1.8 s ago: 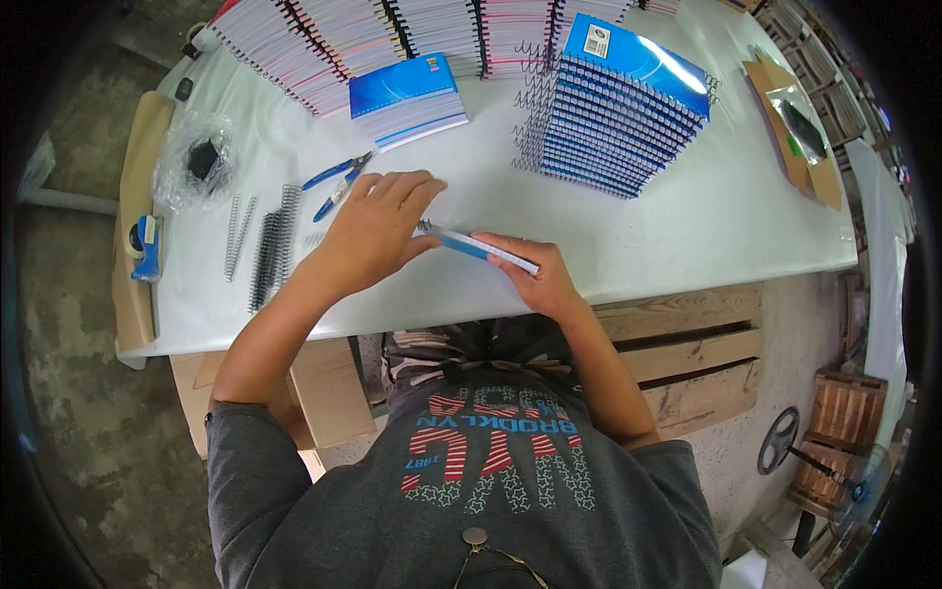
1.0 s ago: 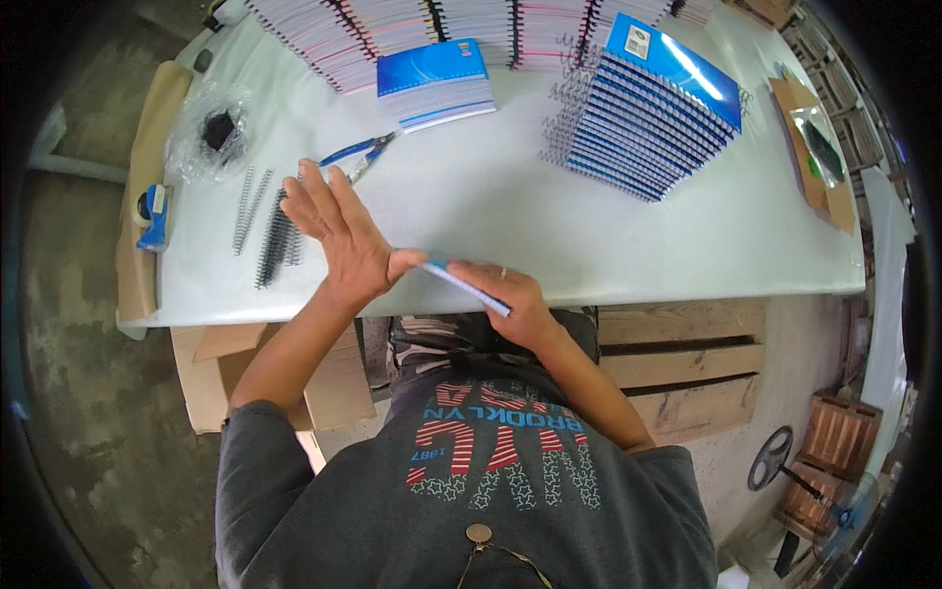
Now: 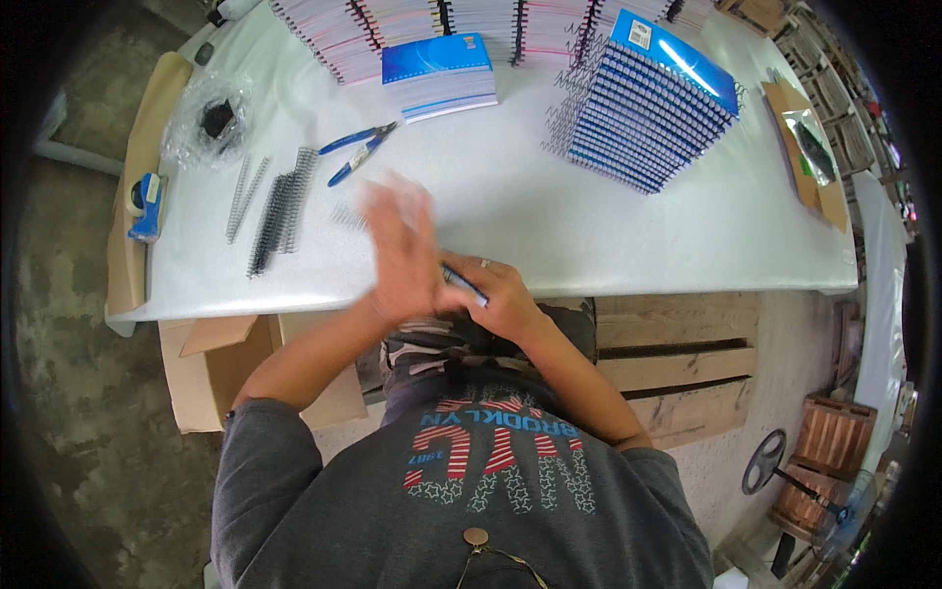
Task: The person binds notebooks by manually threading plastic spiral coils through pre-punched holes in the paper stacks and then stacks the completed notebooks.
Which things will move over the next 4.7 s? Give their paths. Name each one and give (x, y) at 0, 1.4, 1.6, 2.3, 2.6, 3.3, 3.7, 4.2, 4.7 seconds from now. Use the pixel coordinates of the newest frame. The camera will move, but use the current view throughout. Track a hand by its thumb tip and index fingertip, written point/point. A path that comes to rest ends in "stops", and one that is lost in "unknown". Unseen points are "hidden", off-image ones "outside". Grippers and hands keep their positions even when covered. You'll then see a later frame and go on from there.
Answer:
blue notebook: (459, 281) (487, 286) (487, 290) (755, 72) (677, 48) stops
blue notebook: (436, 57) (436, 57) (436, 57) (436, 57) (436, 57) (436, 57) (450, 112) (480, 205) (477, 220)
black spiral coil: (439, 267) (501, 260) (501, 267) (734, 10) (690, 31) stops
left hand: (482, 323)/(442, 225) (464, 256)/(469, 251) (469, 266)/(461, 254) (741, 33)/(734, 2) (616, 2)/outside outside (430, 146)/(429, 142) (436, 209)/(437, 173) (432, 235)/(429, 199)
right hand: (459, 289)/(439, 255) (487, 268)/(494, 249) (487, 277)/(492, 255) (787, 93)/(832, 64) (722, 83)/(737, 78) (730, 135)/(758, 144) (499, 235)/(527, 174) (511, 214)/(509, 195) (490, 228)/(483, 202)

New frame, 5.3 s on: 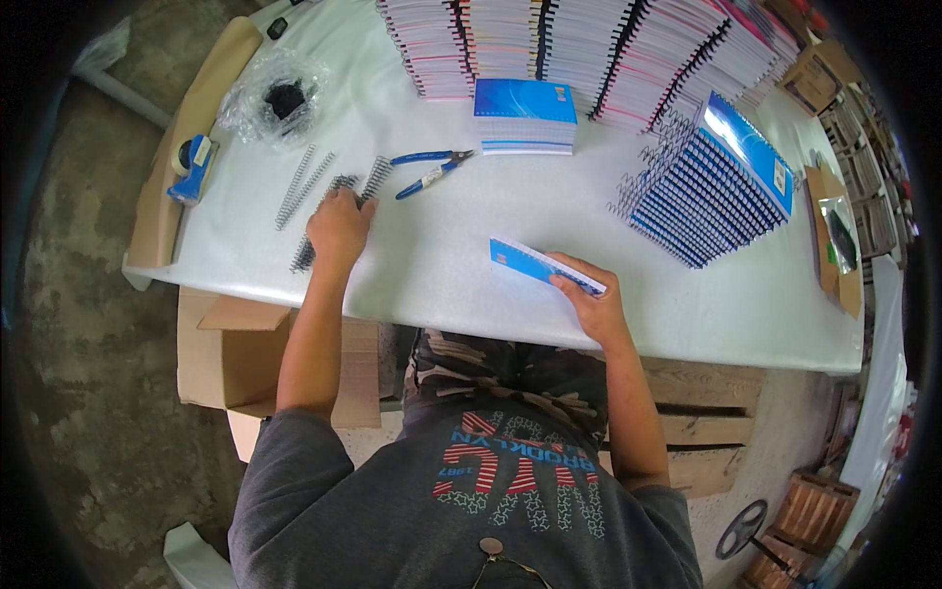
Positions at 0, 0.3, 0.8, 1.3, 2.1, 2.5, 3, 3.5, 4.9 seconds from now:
blue notebook: (543, 268) (543, 268) (542, 267) (547, 261) (547, 262) (545, 272) (535, 285) (534, 293) (509, 329)
black spiral coil: hidden (306, 174) (308, 168) (470, 237) (460, 210) (487, 240) (427, 231) (471, 255) (458, 290)
left hand: (366, 203)/(350, 203) (330, 176)/(318, 183) (311, 176)/(299, 178) (471, 235)/(460, 249) (485, 228)/(499, 201) (484, 249)/(494, 232) (469, 253)/(469, 243) (471, 265)/(467, 256) (488, 310)/(415, 213)
right hand: (554, 279)/(546, 257) (553, 280)/(546, 257) (551, 280)/(545, 257) (554, 274)/(549, 250) (553, 275)/(546, 252) (548, 280)/(544, 257) (539, 297)/(534, 272) (537, 302)/(532, 277) (506, 331)/(493, 304)

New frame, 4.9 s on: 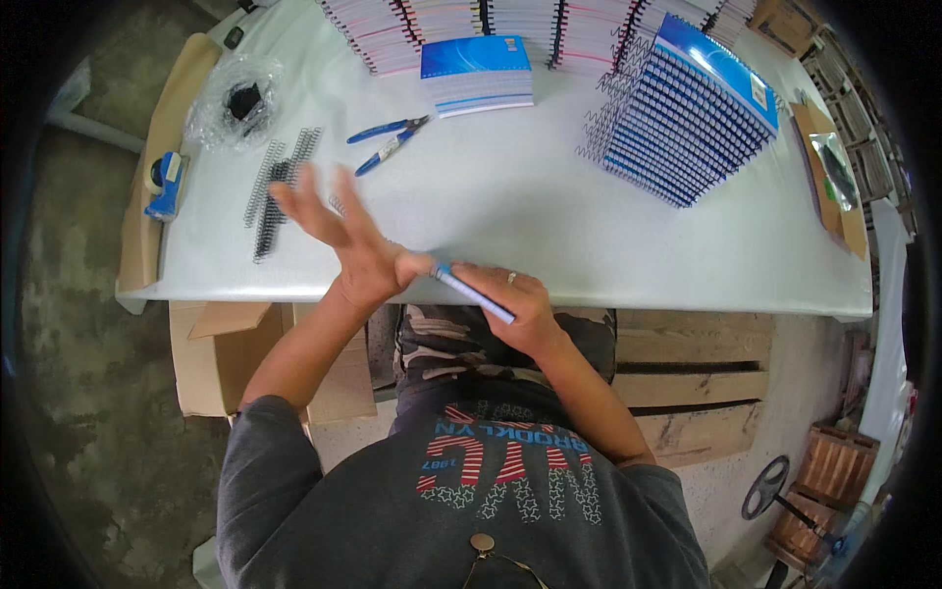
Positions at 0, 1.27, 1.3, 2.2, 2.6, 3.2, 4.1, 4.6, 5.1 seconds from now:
blue notebook: (473, 292) (528, 277) (531, 275) (512, 310) (541, 261) (741, 35) (718, 67) stops
blue notebook: (475, 56) (475, 56) (475, 56) (475, 56) (475, 56) (475, 56) (475, 56) (531, 142) (478, 218)
black spiral coil: (415, 258) (554, 253) (557, 252) (530, 281) (595, 239) (721, 49) (703, 78) stops
left hand: (452, 275)/(358, 184) (506, 256)/(511, 232) (506, 253)/(510, 231) (495, 286)/(500, 273) (507, 278)/(518, 227) outside outside (494, 148)/(491, 144) (417, 215)/(422, 185)
right hand: (479, 297)/(458, 269) (528, 272)/(537, 216) (536, 264)/(546, 220) (519, 295)/(521, 270) (570, 258)/(581, 236) (763, 88)/(784, 94) (764, 135)/(773, 131) (507, 251)/(543, 194) (495, 237)/(497, 207)

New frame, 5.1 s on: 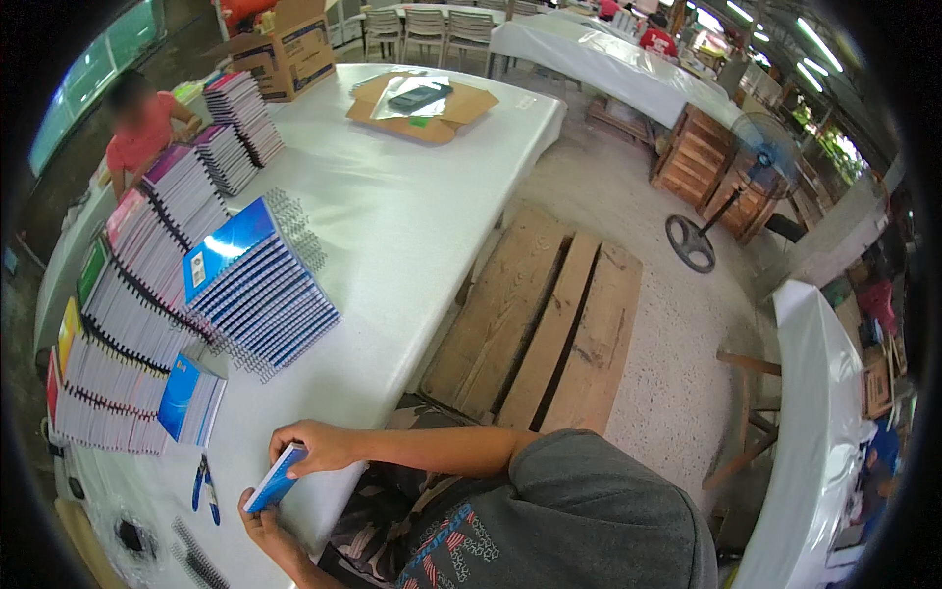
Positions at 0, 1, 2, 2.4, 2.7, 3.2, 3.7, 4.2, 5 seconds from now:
blue notebook: (275, 479) (283, 474) (284, 473) (281, 473) (282, 473) (284, 476) (287, 477) (298, 511) (298, 533)
black spiral coil: hidden (182, 555) (262, 535) (228, 515) (224, 505) (249, 496) (257, 496) (259, 524) (277, 536)
left hand: (264, 506)/(248, 487) (184, 546)/(192, 557) (241, 503)/(272, 523) (251, 504)/(240, 496) (251, 494)/(242, 486) (257, 495)/(242, 479) (262, 499)/(215, 478) (355, 533)/(276, 523) (313, 530)/(225, 538)
right hand: (295, 475)/(274, 462) (302, 468)/(281, 463) (301, 465)/(281, 461) (299, 465)/(278, 462) (297, 468)/(276, 465) (300, 473)/(279, 471) (301, 481)/(279, 475) (313, 507)/(280, 508) (315, 532)/(288, 530)

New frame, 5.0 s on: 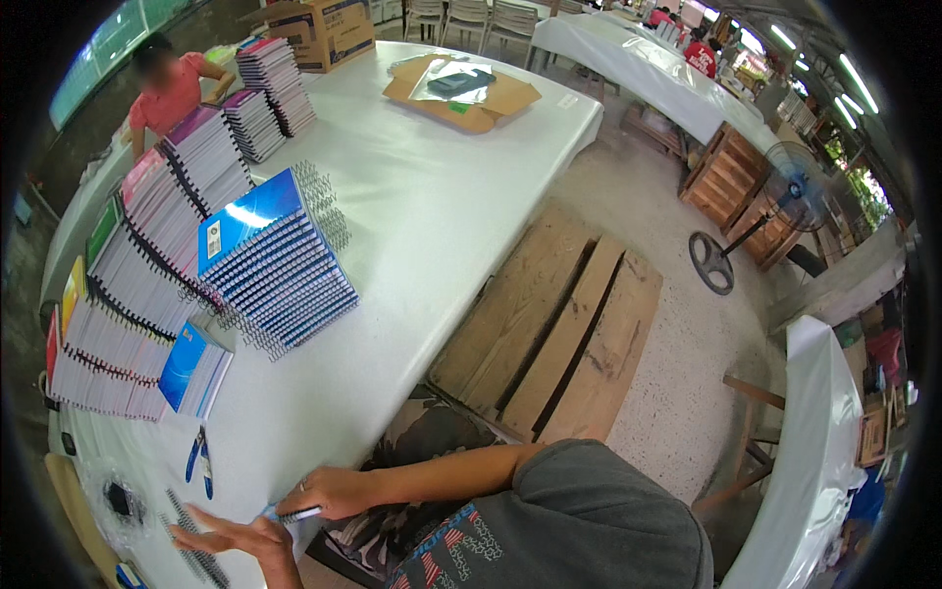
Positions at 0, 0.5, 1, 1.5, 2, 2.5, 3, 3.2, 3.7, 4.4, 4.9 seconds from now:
blue notebook: (293, 514) (290, 479) (304, 472) (296, 478) (301, 486) (181, 253) (249, 211) stops
blue notebook: (183, 365) (183, 365) (183, 365) (183, 365) (183, 365) (183, 365) (183, 365) (183, 365) (255, 397) (299, 425) (299, 431)
black spiral coil: (272, 517) (260, 475) (295, 439) (295, 444) (303, 454) (182, 188) (258, 183) stops
black spiral coil: hidden hidden hidden hidden hidden hidden hidden hidden hidden (173, 541) (159, 519)
left hand: (309, 512)/(218, 512) (351, 509)/(277, 489) (267, 460)/(269, 445) (271, 465)/(272, 448) (284, 476)/(278, 471) (126, 262)/(124, 251) (206, 226)/(206, 238) (166, 258)/(165, 269) (236, 429)/(247, 428) (233, 477)/(217, 458) (169, 520)/(166, 524)
right hand: (310, 514)/(283, 510) (307, 500)/(269, 465) (283, 453)/(278, 438) (280, 450)/(275, 438) (297, 474)/(288, 459) (383, 169)/(378, 159) (296, 199)/(303, 185) (320, 199)/(329, 180) (281, 445)/(251, 417) (305, 430)/(289, 421) (302, 434)/(280, 421)

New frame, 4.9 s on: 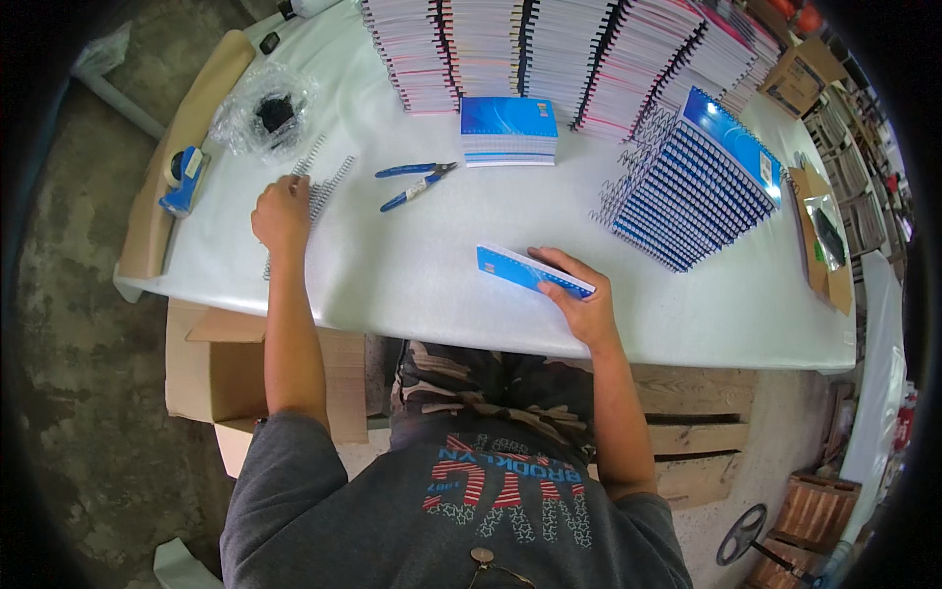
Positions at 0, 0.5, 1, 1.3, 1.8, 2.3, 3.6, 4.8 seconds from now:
blue notebook: (531, 272) (533, 265) (532, 270) (526, 277) (483, 314) (483, 326) (484, 327) (538, 320)
black spiral coil: (303, 169) (460, 242) (453, 225) (478, 246) (425, 274) (398, 264) (433, 292) (556, 298)
left hand: (305, 180)/(295, 178) (459, 234)/(448, 256) (477, 231)/(474, 211) (478, 248)/(493, 215) (462, 274)/(395, 221) (467, 380)/(453, 304) (503, 380)/(480, 293) (527, 287)/(526, 281)
right hand: (540, 282)/(539, 252) (542, 277)/(538, 254) (541, 275)/(538, 250) (535, 286)/(529, 265) (491, 322)/(483, 297) (492, 326)/(480, 299) (469, 340)/(465, 304) (538, 307)/(542, 283)

